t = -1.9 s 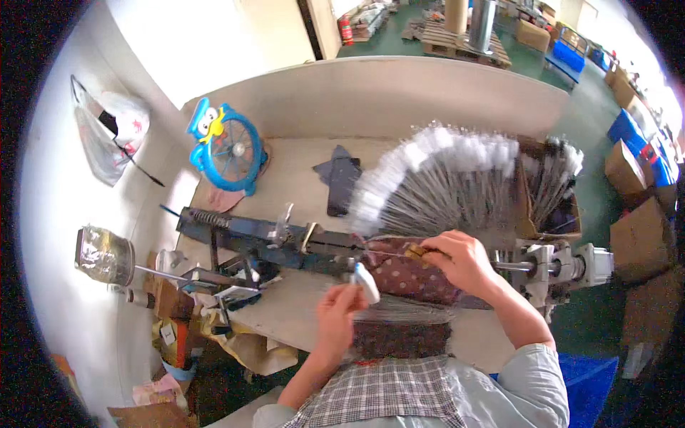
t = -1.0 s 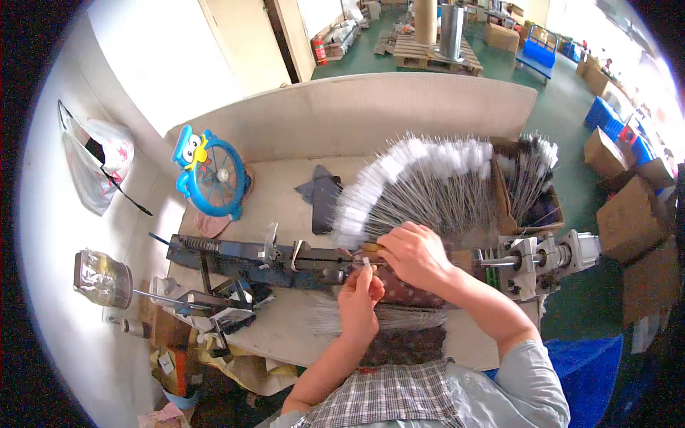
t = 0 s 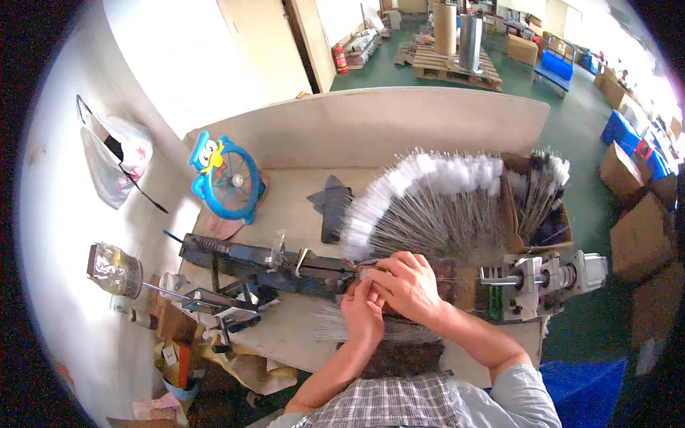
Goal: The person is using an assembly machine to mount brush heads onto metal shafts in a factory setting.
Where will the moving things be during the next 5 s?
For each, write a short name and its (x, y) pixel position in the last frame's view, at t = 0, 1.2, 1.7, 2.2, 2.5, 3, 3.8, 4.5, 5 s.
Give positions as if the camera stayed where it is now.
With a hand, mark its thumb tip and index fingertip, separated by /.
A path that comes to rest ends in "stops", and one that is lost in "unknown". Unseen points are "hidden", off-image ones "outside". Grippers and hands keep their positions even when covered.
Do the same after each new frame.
brass bristle guide: hidden (372, 272) (371, 271) (374, 278) (374, 285) stops
white clamp lever handle: (357, 299) (357, 299) (357, 299) (357, 299) (357, 299) (357, 299) (341, 293) (315, 296) (315, 296)
metal wire brush shaft: hidden hidden hidden (396, 283) (398, 281) (425, 280) (425, 280) hidden hidden
metal wire brush shaft: hidden hidden hidden hidden hidden hidden hidden (444, 220) (395, 230)
white bristle tuft: (365, 275) (366, 276) (365, 275) (372, 276) (381, 276) (381, 276) (381, 276) hidden hidden
left hand: (365, 281)/(366, 284) (369, 280)/(370, 278) (372, 281)/(370, 279) (337, 281)/(368, 274) (347, 290)/(369, 281) (215, 334)/(223, 333) (333, 279)/(351, 292) (462, 289)/(462, 281) (390, 304)/(392, 292)
right hand: (379, 285)/(373, 273) (387, 286)/(384, 273) (386, 288)/(382, 274) (409, 292)/(406, 283) (412, 299)/(412, 288) (424, 323)/(420, 319) (437, 329)/(428, 320) (476, 262)/(474, 253) (465, 267)/(462, 265)

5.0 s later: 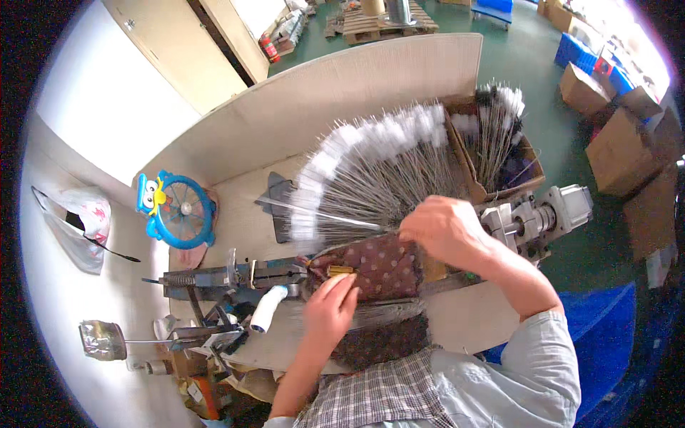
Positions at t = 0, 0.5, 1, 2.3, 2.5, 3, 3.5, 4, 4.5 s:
brass bristle guide: (340, 271) (340, 271) hidden (339, 289) (340, 291) (341, 303) (352, 303) (345, 263) (362, 280)
white clamp lever handle: (268, 308) (268, 308) (272, 308) (316, 300) stops
metal wire brush shaft: (332, 217) (360, 264) (377, 259) (369, 258) stops
white bristle tuft: hidden hidden hidden hidden hidden hidden (258, 315) (320, 293) (350, 260)
left hand: (353, 292)/(351, 280) (341, 309)/(338, 300) (263, 297)/(290, 296) (241, 325)/(252, 324) (248, 330)/(257, 327) (239, 359)/(246, 355) (255, 319)/(262, 319) (318, 305)/(324, 305) (348, 269)/(354, 266)
right hand: (417, 238)/(414, 237) (358, 276)/(359, 268) (313, 269)/(313, 267) (353, 290)/(341, 281) (359, 290)/(345, 283) (358, 300)/(345, 293) (372, 296)/(356, 291) (361, 259)/(355, 249) (377, 274)/(371, 264)

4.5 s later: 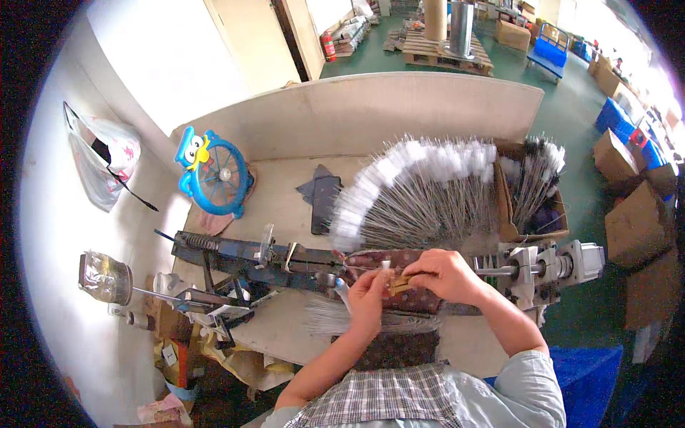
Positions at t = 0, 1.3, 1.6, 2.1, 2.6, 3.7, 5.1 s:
brass bristle guide: (400, 285) hidden (359, 265) hidden hidden (364, 276) (373, 275)
white clamp lever handle: (342, 290) hidden hidden hidden hidden hidden (374, 300)
metal wire brush shaft: (398, 269) hidden hidden hidden hidden (383, 277) (415, 269)
white bristle tuft: (385, 265) (355, 265) (355, 267) (350, 268) (352, 270) (372, 268) (372, 268)
left hand: (383, 273)/(389, 272) (356, 273)/(359, 270) (361, 276)/(362, 270) (354, 275)/(360, 271) (351, 273)/(360, 273) (334, 280)/(359, 271) (374, 288)/(380, 290)
right hand: (413, 283)/(410, 273) (371, 280)/(364, 265) (377, 282)/(372, 269) (371, 278)/(365, 265) (369, 277)/(364, 263) (402, 293)/(399, 285) (436, 315)/(432, 309)

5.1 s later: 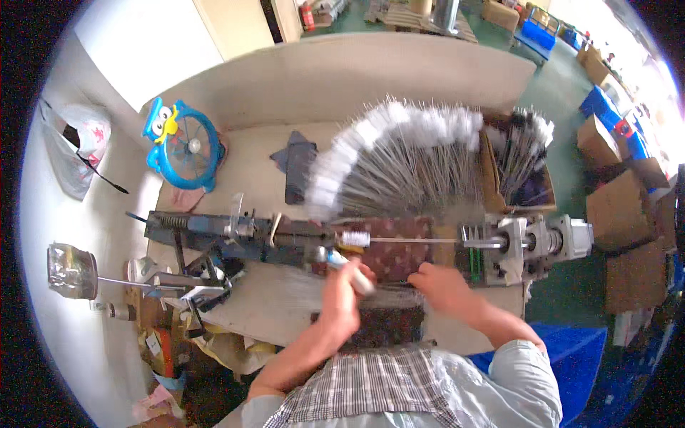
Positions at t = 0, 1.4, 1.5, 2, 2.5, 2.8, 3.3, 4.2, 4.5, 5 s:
brass bristle guide: (352, 249) (352, 249) (352, 249) (352, 249) (352, 249) (352, 255) (352, 265) (393, 248) (359, 231) (352, 239)
white clamp lever handle: (354, 274) (282, 269) (282, 269) (341, 272) (332, 269) stops
white bristle tuft: hidden hidden hidden hidden hidden hidden (235, 279) (389, 235) (337, 236) (341, 236)
left hand: (354, 260)/(361, 262) (371, 272)/(374, 257) (345, 281)/(342, 270) (334, 264)/(340, 271) (342, 263)/(340, 260) (329, 273)/(317, 267) (232, 283)/(239, 285) (389, 246)/(394, 242) (339, 243)/(345, 245) (329, 240)/(353, 246)
right hand: (421, 288)/(416, 282) (392, 251)/(393, 244) (354, 254)/(355, 249) (331, 240)/(335, 239) (380, 267)/(372, 260) (358, 261)/(352, 252) (366, 270)/(358, 262) (406, 250)/(404, 237) (375, 234)/(375, 225) (354, 235)/(355, 231)

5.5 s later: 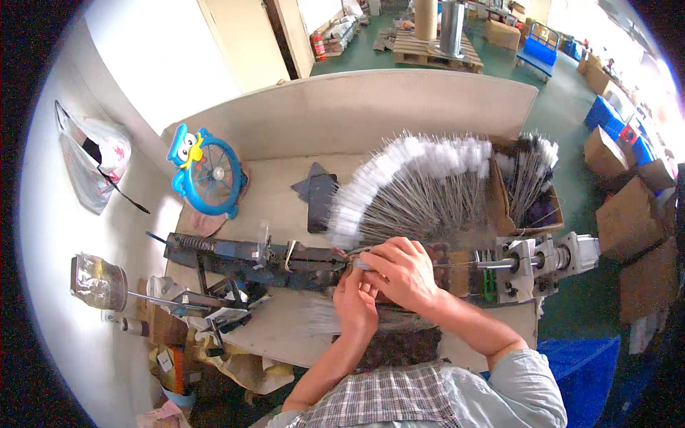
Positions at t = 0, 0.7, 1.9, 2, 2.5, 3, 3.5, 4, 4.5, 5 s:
brass bristle guide: hidden hidden (361, 262) (362, 264) (366, 273) (370, 280) (370, 280) (370, 280) (370, 280) hidden
white clamp lever handle: (356, 295) (356, 295) (356, 295) (356, 295) (356, 295) (356, 295) (356, 295) (326, 285) (305, 290) (305, 290)
metal wire brush shaft: hidden hidden hidden hidden (391, 268) (423, 267) (423, 267) (423, 267) (436, 273) hidden
metal wire brush shaft: hidden hidden hidden hidden hidden hidden hidden hidden (427, 231) (401, 253)
white bristle tuft: (362, 263) (359, 268) (359, 266) (364, 266) (389, 268) (389, 268) (389, 268) (389, 268) (387, 286) hidden
left hand: (352, 269)/(359, 268) (354, 273)/(356, 273) (363, 269)/(362, 266) (357, 268)/(362, 264) (335, 275)/(360, 266) (204, 337)/(214, 335) (248, 327)/(256, 324) (315, 271)/(338, 276) (438, 291)/(439, 284) (420, 238)/(420, 231)
right hand: (370, 276)/(367, 257) (372, 279)/(365, 263) (381, 275)/(376, 261) (384, 276)/(381, 260) (407, 281)/(401, 272) (426, 312)/(428, 308) (436, 304)/(437, 300) (443, 310)/(438, 302) (495, 253)/(484, 242) (465, 265)/(465, 262)

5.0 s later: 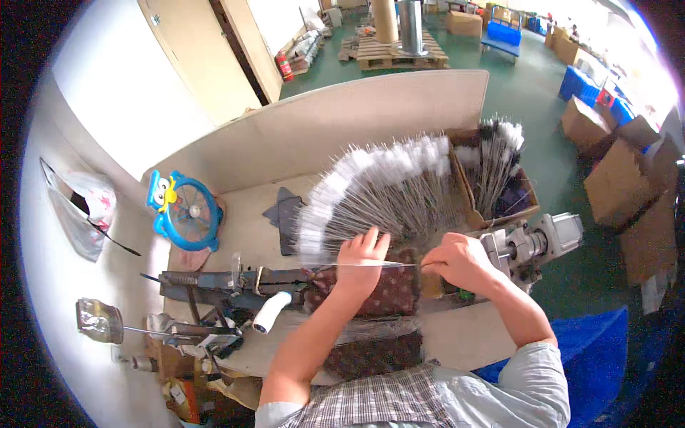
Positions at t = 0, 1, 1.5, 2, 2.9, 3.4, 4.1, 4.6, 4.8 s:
brass bristle guide: hidden hidden (339, 293) (352, 304) (367, 276) (350, 277) (337, 279) hidden hidden
white clamp lever handle: (271, 311) (325, 311) (323, 307) (311, 309) (311, 309) hidden hidden hidden hidden
metal wire brush shaft: (369, 263) (384, 271) stops
white bristle tuft: hidden hidden hidden (242, 328) (354, 277) (323, 279) stops
left hand: (382, 248)/(382, 240) (328, 302)/(325, 313) (338, 307)/(329, 306) (244, 329)/(254, 331) (353, 287)/(359, 284) (326, 286)/(332, 286) (306, 284)/(332, 279) (321, 286)/(325, 283) (326, 285)/(325, 285)
right hand: (428, 268)/(429, 265) (320, 282)/(322, 280) (347, 292)/(345, 288) (354, 308)/(355, 302) (379, 277)/(376, 266) (364, 279)/(361, 270) (335, 279)/(335, 267) (334, 291)/(327, 278) (343, 289)/(336, 278)

